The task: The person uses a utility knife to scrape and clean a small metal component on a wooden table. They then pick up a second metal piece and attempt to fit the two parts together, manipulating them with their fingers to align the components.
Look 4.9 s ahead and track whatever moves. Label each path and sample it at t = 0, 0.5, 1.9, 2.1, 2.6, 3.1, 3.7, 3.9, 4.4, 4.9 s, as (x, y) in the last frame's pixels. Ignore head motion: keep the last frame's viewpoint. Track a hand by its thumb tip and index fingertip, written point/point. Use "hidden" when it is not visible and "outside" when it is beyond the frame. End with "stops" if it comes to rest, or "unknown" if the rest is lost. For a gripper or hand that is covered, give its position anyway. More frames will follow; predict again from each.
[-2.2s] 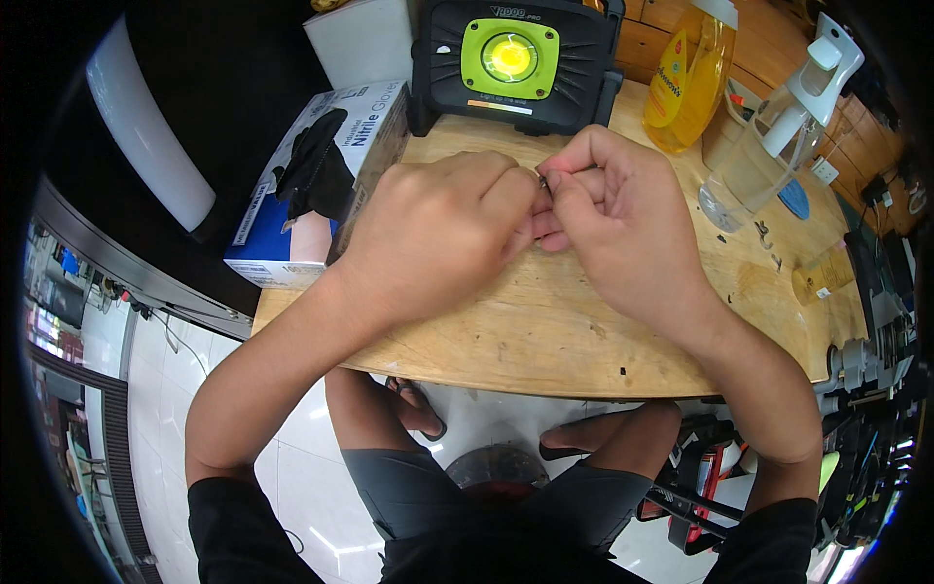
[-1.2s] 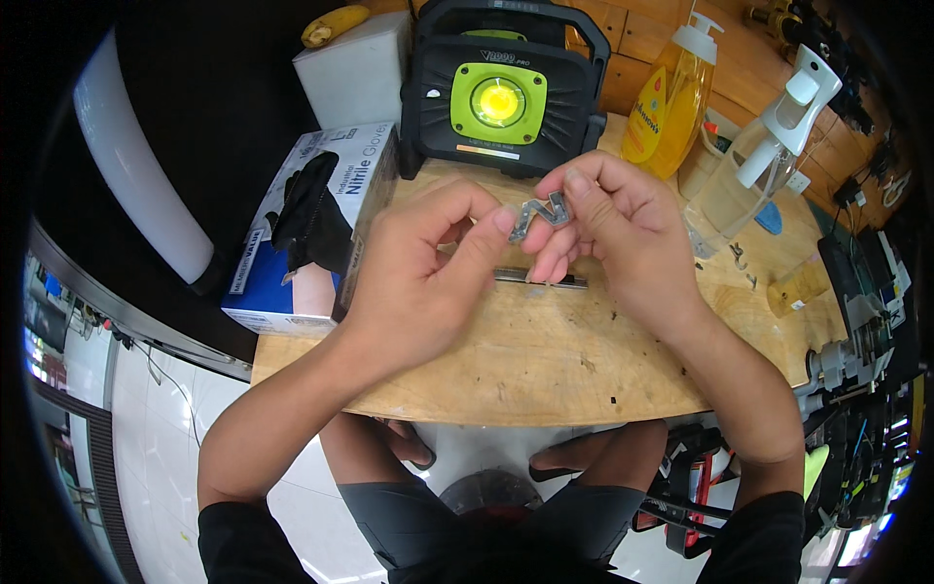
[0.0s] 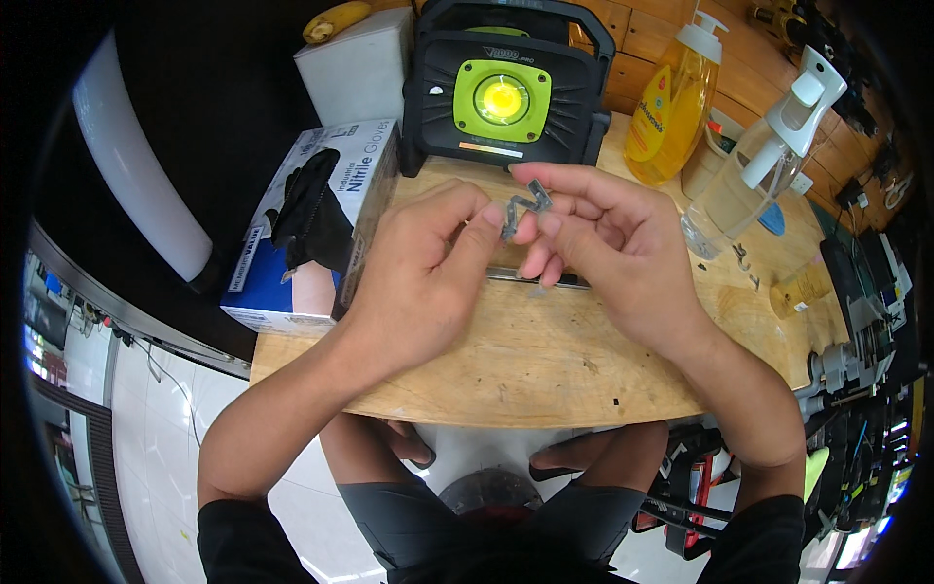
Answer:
small gray S-shaped metal piece: (524, 206) (530, 208) (533, 234) (539, 236) (539, 236) (532, 219) (531, 201) (531, 213) (534, 226) (534, 242)
left hand: (498, 217)/(489, 241) (502, 220)/(511, 201) (514, 235)/(515, 225) (518, 233)/(516, 223) (522, 233)/(515, 232) (513, 232)/(512, 226) (520, 216)/(521, 189) (519, 211)/(516, 193) (518, 217)/(513, 211) (506, 222)/(514, 217)
right hand: (543, 224)/(515, 182) (546, 212)/(515, 185) (538, 215)/(504, 197) (539, 214)/(505, 196) (540, 214)/(506, 196) (537, 244)/(503, 188) (532, 230)/(509, 170) (533, 236)/(508, 169) (529, 257)/(508, 170) (547, 217)/(508, 195)

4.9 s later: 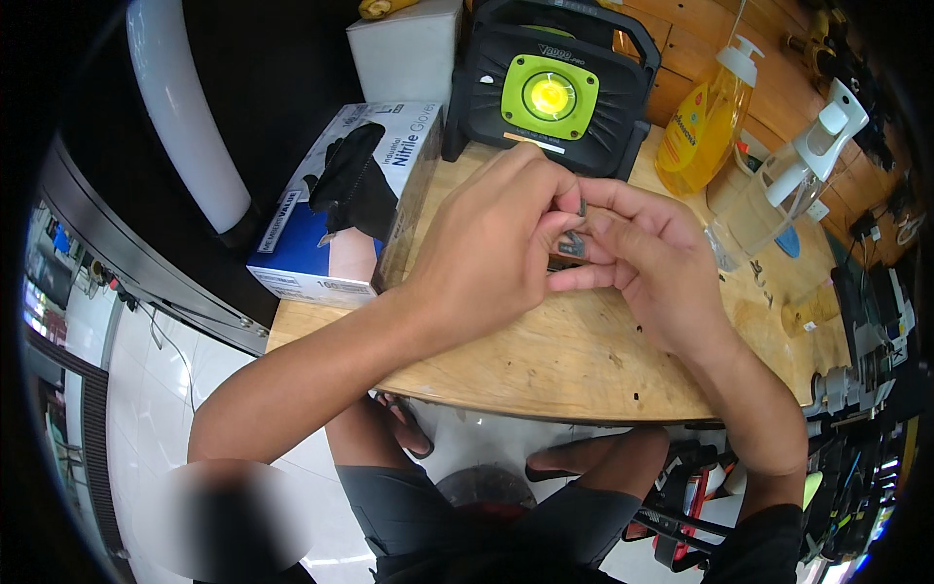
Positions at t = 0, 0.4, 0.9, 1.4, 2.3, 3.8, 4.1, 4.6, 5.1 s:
small gray S-shaped metal piece: (575, 234) (577, 236) (585, 233) (588, 224) (572, 247) (592, 215) (591, 217) (574, 206) (568, 221)
left hand: (549, 212)/(559, 208) (546, 221)/(566, 212) (561, 226)/(576, 211) (571, 236)/(575, 206) (554, 230)/(561, 225) (545, 203)/(519, 229) (566, 248)/(557, 243) (567, 224)/(564, 198) (550, 215)/(555, 202)
right hand: (591, 210)/(553, 187) (597, 205)/(559, 194) (602, 203)/(570, 182) (603, 198)/(577, 168) (587, 217)/(564, 212) (610, 183)/(586, 182) (611, 186)/(587, 181) (591, 203)/(575, 189) (586, 208)/(572, 199)

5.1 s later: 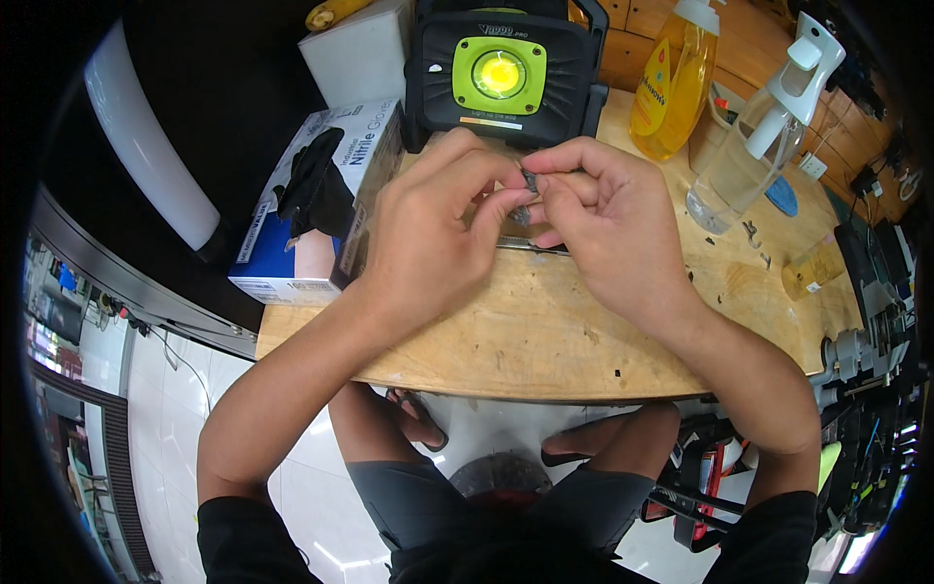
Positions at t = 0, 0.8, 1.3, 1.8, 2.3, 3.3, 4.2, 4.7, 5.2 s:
small gray S-shaped metal piece: (525, 197) (530, 210) (527, 199) (527, 206) (533, 193) (528, 213) (529, 217) (521, 216) (516, 212)
left hand: (507, 194)/(508, 180) (507, 201)/(511, 194) (507, 194)/(507, 186) (503, 191)/(509, 183) (509, 191)/(516, 178) (512, 206)/(522, 191) (509, 212)/(512, 192) (503, 198)/(508, 179) (501, 195)/(501, 183)
right hand: (542, 181)/(527, 174) (550, 181)/(540, 173) (548, 179)/(537, 171) (551, 173)/(540, 175) (558, 170)/(548, 167) (550, 182)/(537, 189) (538, 172)/(512, 191) (539, 169)/(508, 179) (533, 173)/(518, 196)

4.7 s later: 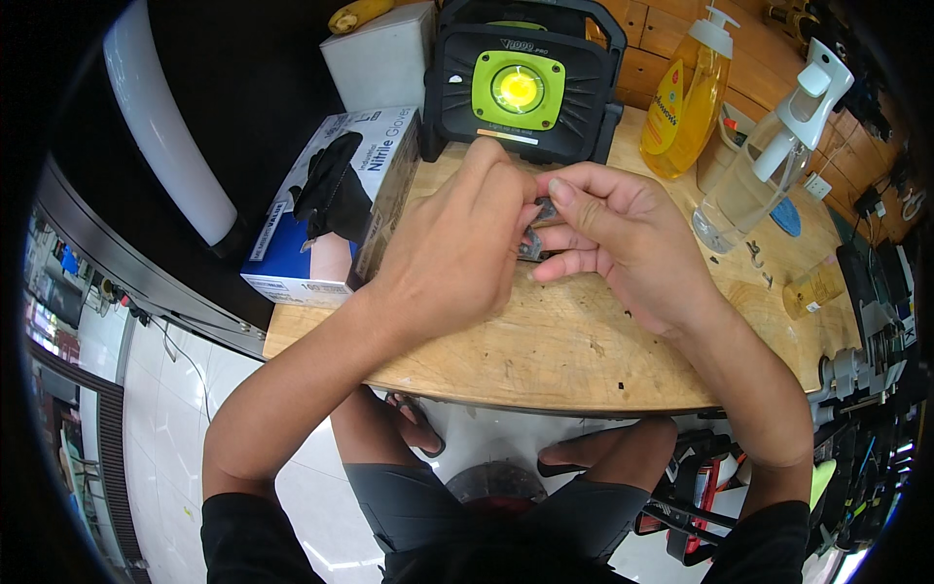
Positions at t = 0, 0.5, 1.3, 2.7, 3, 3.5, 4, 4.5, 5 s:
small gray S-shaped metal piece: (536, 229) (531, 226) (542, 232) (543, 224) (555, 194) (550, 201) (545, 213) (547, 222) (546, 223)
left hand: (518, 211)/(524, 193) (517, 207)/(518, 196) (519, 231)/(525, 215) (509, 208)/(499, 197) (521, 217)/(495, 230) (540, 219)/(544, 248) (536, 233)/(531, 261) (540, 244)/(526, 269) (540, 251)/(518, 271)
right hand: (556, 185)/(524, 193) (550, 189)/(533, 210) (548, 196)/(557, 233) (553, 189)/(565, 224) (567, 167)/(568, 195) (567, 178)/(549, 187) (561, 211)/(537, 185) (552, 230)/(537, 196) (548, 237)/(534, 200)

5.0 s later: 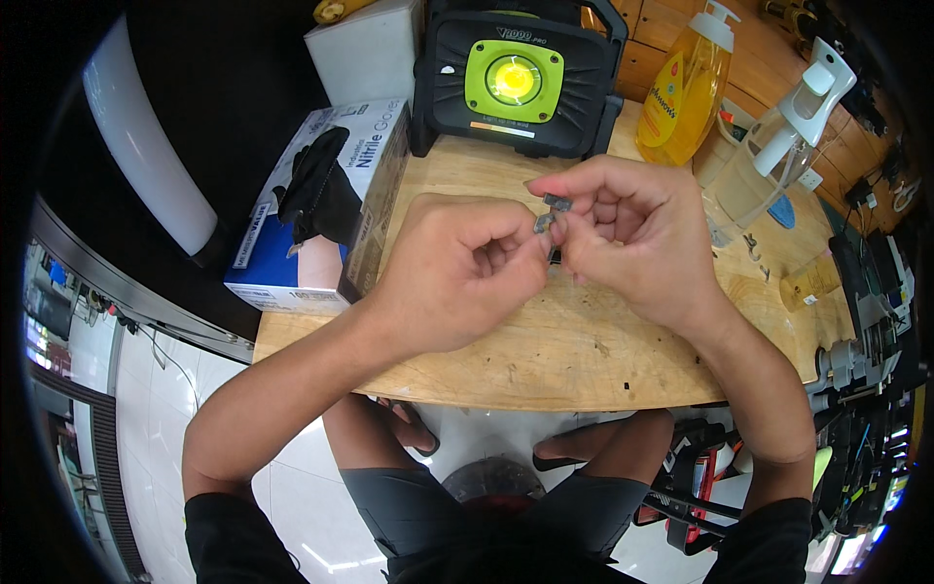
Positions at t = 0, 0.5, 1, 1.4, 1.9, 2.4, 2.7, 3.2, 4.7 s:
right hand: (552, 235)/(536, 196) (556, 235)/(537, 201) (554, 238)/(536, 208) (555, 236)/(535, 209) (558, 234)/(540, 209) (555, 236)/(541, 215) (557, 232)/(543, 214) (557, 233)/(543, 213) (557, 237)/(539, 202)

